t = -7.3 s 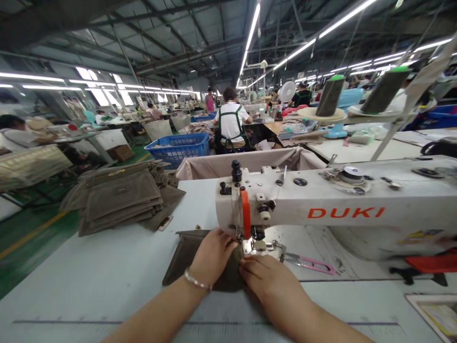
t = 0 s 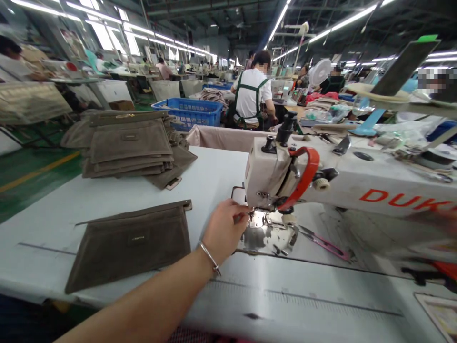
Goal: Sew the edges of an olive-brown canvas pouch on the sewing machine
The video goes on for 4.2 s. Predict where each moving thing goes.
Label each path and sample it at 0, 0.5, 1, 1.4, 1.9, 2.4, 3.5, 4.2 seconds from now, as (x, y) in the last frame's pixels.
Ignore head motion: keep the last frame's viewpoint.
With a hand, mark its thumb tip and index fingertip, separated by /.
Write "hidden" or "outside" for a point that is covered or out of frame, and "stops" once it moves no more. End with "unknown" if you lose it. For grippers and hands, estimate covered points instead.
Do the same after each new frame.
pink thread snips: (325, 244) (325, 244) (327, 244) (332, 241) (287, 232) (285, 229) (293, 230) (291, 228)

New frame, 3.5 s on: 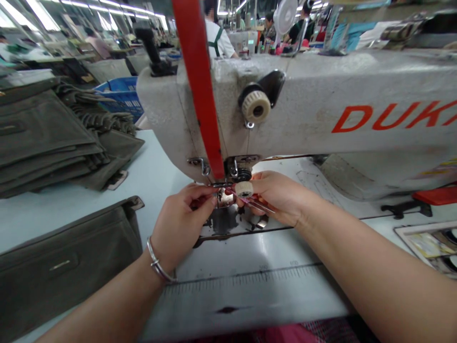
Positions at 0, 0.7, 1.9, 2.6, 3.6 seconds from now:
pink thread snips: (253, 203) (255, 200) (301, 185) stops
left hand: (216, 197)/(221, 191) (217, 195)/(221, 192) (210, 196)/(213, 193) (206, 196)/(212, 191) (214, 197)/(223, 198)
right hand: (227, 189)/(235, 195) (234, 194)/(241, 195) (238, 196)/(238, 190) (220, 192)/(222, 193) (227, 219)/(230, 219)

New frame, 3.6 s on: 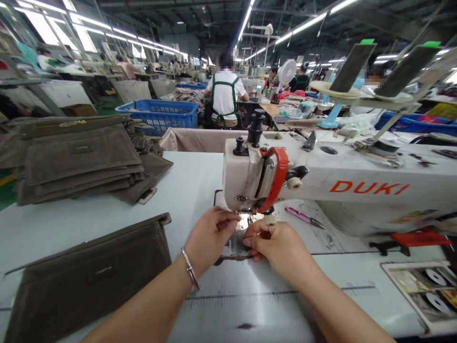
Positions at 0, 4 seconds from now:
small yellow and white needle packet: (406, 280) (413, 291)
left hand: (237, 221)/(242, 221) (397, 314)/(357, 268)
right hand: (248, 241)/(249, 241) (434, 281)/(405, 283)

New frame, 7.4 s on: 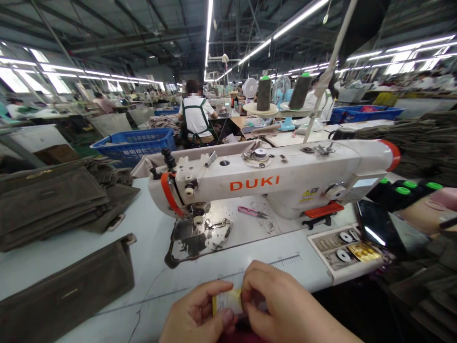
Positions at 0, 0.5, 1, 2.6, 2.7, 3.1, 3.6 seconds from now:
small yellow and white needle packet: (228, 303) (230, 303) (233, 296) (276, 262) (302, 253) (322, 243) (322, 243)
right hand: (256, 308)/(248, 309) (256, 310)/(249, 308) (266, 285)/(265, 286) (287, 263)/(285, 256) (310, 252)/(306, 246) (271, 233)/(270, 235) (249, 234)/(246, 231)

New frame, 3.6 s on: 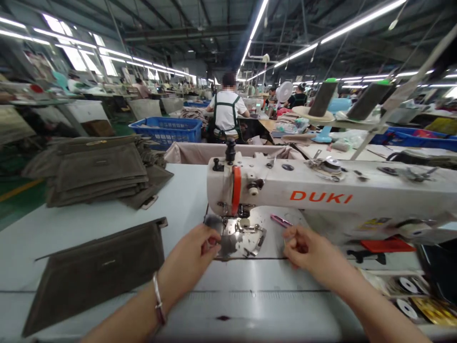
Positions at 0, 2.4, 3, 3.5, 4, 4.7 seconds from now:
left hand: (220, 246)/(224, 245) (224, 261)/(230, 266) (222, 262)/(227, 268) stops

